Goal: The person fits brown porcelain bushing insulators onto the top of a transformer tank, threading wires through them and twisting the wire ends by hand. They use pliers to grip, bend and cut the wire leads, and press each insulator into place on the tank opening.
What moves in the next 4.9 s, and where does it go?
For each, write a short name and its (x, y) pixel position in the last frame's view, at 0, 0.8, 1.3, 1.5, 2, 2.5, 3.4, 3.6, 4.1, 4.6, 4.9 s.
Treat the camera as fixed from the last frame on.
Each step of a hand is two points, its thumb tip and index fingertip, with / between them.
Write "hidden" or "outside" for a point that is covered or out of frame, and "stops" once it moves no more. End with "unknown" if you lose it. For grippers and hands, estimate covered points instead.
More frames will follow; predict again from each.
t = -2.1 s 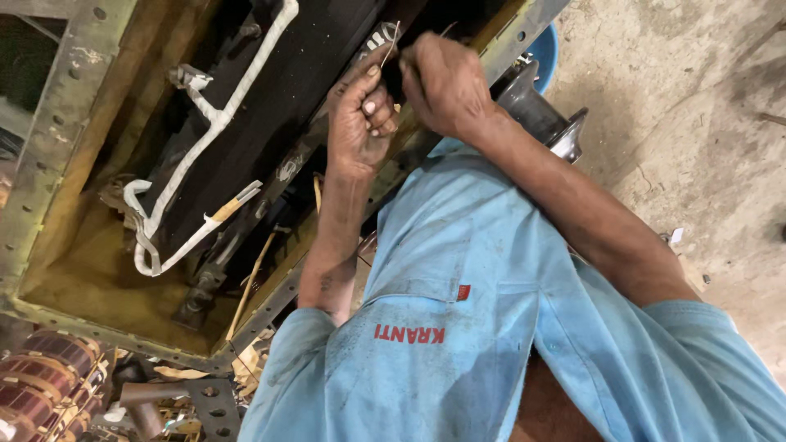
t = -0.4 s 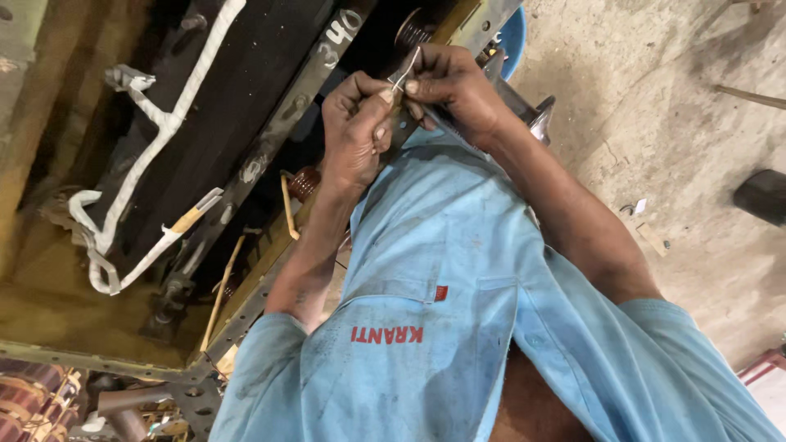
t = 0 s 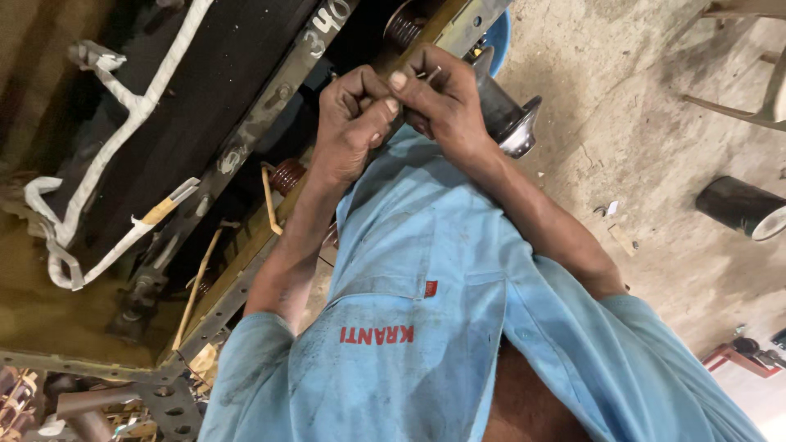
blue utility knife: (424, 104) (520, 161) (463, 132) (461, 122) (507, 109) (519, 135) (527, 135) (554, 114) (530, 121) (521, 137) (531, 136)
thin wire lead with yellow sleeve: (403, 88) (464, 102) (434, 151) (434, 154) (434, 175) (431, 189) (433, 181) (437, 182) (438, 186) (437, 197) (434, 195)
left hand: (395, 102)/(383, 107) (461, 106)/(449, 107) (416, 157)/(416, 153) (407, 155)/(415, 157) (413, 169)/(417, 167) (406, 165)/(411, 169) (410, 165)/(413, 174) (416, 168)/(416, 171) (418, 169)/(417, 171) (425, 177)/(426, 172) (412, 182)/(415, 182)
right hand: (400, 78)/(412, 93) (511, 106)/(511, 86) (441, 143)/(448, 139) (442, 141)/(443, 140) (453, 156)/(447, 160) (460, 184)/(444, 178) (468, 211)/(456, 192) (493, 175)/(479, 163) (478, 190)/(464, 176) (456, 210)/(448, 188) (485, 181)/(476, 178)

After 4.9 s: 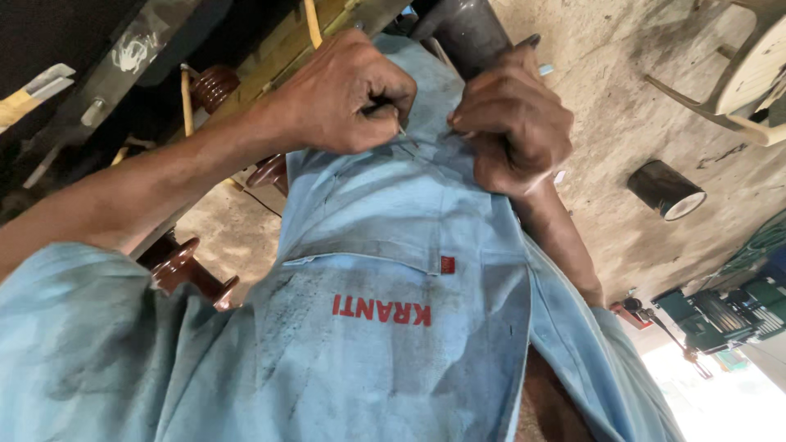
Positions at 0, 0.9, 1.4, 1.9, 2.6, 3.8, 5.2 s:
blue utility knife: (540, 72) (517, 83) (501, 81) (463, 73) (460, 54) (535, 79) (445, 92)
thin wire lead with yellow sleeve: (405, 135) (397, 138) (394, 143) (403, 128) outside outside outside
left hand: (379, 113)/(384, 115) (377, 109)/(375, 109) (374, 116)/(372, 116) (388, 118)/(380, 114) outside outside outside
right hand: (471, 125)/(463, 119) (428, 160)/(424, 140) (427, 149)/(418, 139) (450, 73)/(460, 67) outside outside outside

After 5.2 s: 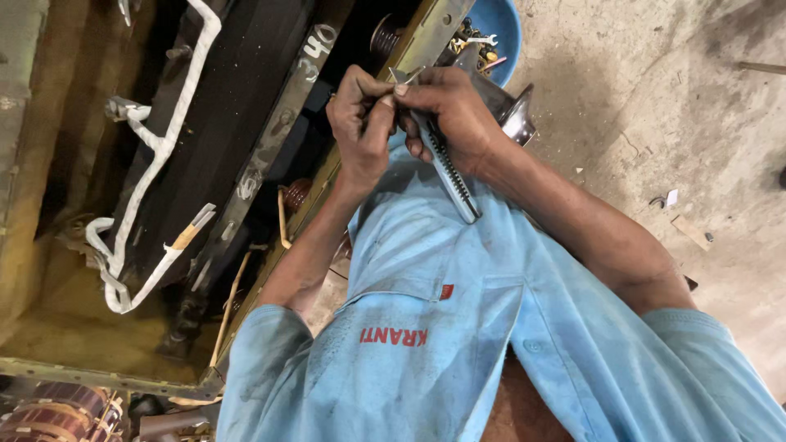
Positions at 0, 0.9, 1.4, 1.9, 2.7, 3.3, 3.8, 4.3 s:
blue utility knife: (442, 162) (770, 136) (340, 57) (376, 61) (423, 93) (458, 116) (473, 152) (658, 140)
thin wire lead with yellow sleeve: (403, 83) (407, 126) (292, 49) (306, 71) (317, 70) (409, 70) (439, 96) (460, 118)
left hand: (385, 92)/(383, 101) (394, 126)/(396, 118) (270, 79)/(273, 56) (280, 101)/(278, 76) (284, 101)/(285, 77) (372, 92)/(375, 89) (414, 102)/(403, 107) (438, 131)/(426, 125)
right hand: (405, 85)/(401, 110) (680, 33)/(651, 78) (345, 68)/(341, 54) (286, 65)/(270, 53) (297, 36)/(308, 33) (406, 78)/(406, 83) (431, 82)/(434, 110) (699, 46)/(675, 62)

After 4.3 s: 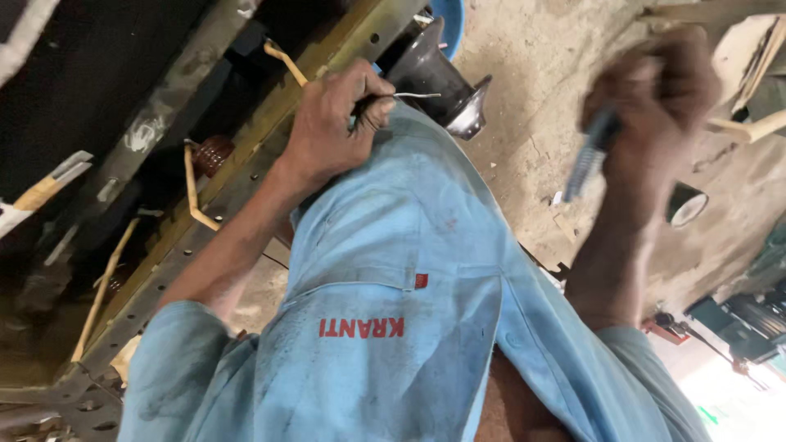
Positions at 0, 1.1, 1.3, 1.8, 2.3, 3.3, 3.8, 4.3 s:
blue utility knife: (589, 150) (521, 45) (534, 41) (518, 130) (472, 196) (293, 151) (269, 154) (283, 169)
thin wire lead with yellow sleeve: (400, 95) (395, 97) (394, 88) outside outside stops
thin wire lead with yellow sleeve: (195, 211) (195, 211) (195, 211) (195, 211) (195, 193) (194, 157) (184, 173) (238, 173)
left hand: (392, 104)/(381, 95) (371, 116)/(383, 116) (376, 113)/(387, 111) (390, 99)/(394, 74) (247, 227)/(253, 211) (280, 147)/(271, 133) (260, 157)/(255, 153) (266, 158)/(259, 151)
right hand: (638, 69)/(616, 80) (462, 136)/(452, 137) (435, 127)/(434, 131) (520, 89)/(527, 79) (466, 174)/(456, 169) (274, 128)/(283, 136) (251, 138)/(263, 138) (255, 145)/(267, 146)

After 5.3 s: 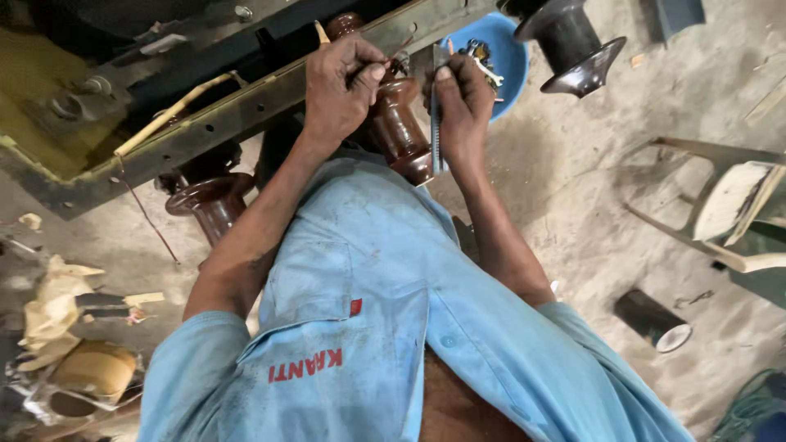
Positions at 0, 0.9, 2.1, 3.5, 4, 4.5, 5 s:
blue utility knife: (436, 110) (417, 83) (396, 81) hidden (362, 153) (394, 169) (431, 125)
thin wire lead with yellow sleeve: (388, 59) (395, 72) (304, 31) (298, 42) (328, 76) (348, 104) (358, 119)
left hand: (383, 66)/(379, 66) (383, 82)/(381, 81) (285, 50)/(291, 37) (284, 73)/(290, 64) (306, 96)/(298, 92) (331, 115)/(323, 110) (347, 119)/(342, 116)
right hand: (444, 79)/(439, 77) (411, 76)/(418, 75) (311, 58)/(321, 49) (326, 21)/(334, 18) (325, 91)/(319, 105) (380, 87)/(387, 117) (416, 95)/(407, 93)

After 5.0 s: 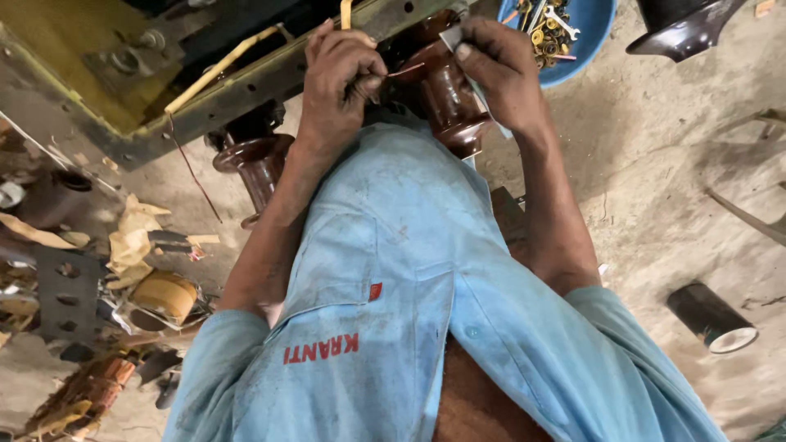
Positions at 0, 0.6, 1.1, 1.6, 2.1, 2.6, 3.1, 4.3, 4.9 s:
blue utility knife: (476, 83) (442, 19) (429, 18) (479, 15) (491, 27) (533, 36) hidden (458, 105) (456, 107)
thin wire lead with yellow sleeve: (393, 75) (379, 87) (380, 102) (384, 100) (373, 97) (378, 95) (426, 54) (408, 60) (380, 63)
left hand: (383, 74)/(377, 71) (362, 92)/(369, 87) (367, 107)/(365, 97) (361, 99)/(371, 99) (352, 96)/(365, 96) (358, 94)/(368, 92) (409, 69)/(416, 57) (386, 72)/(391, 79) (373, 71)/(372, 75)
right hand: (462, 48)/(452, 46) (398, 80)/(389, 73) (381, 92)/(376, 86) (414, 95)/(415, 89) (421, 103)/(426, 103) (476, 86)/(466, 86) (432, 69)/(444, 62) (441, 50)/(448, 46) (392, 56)/(393, 59)

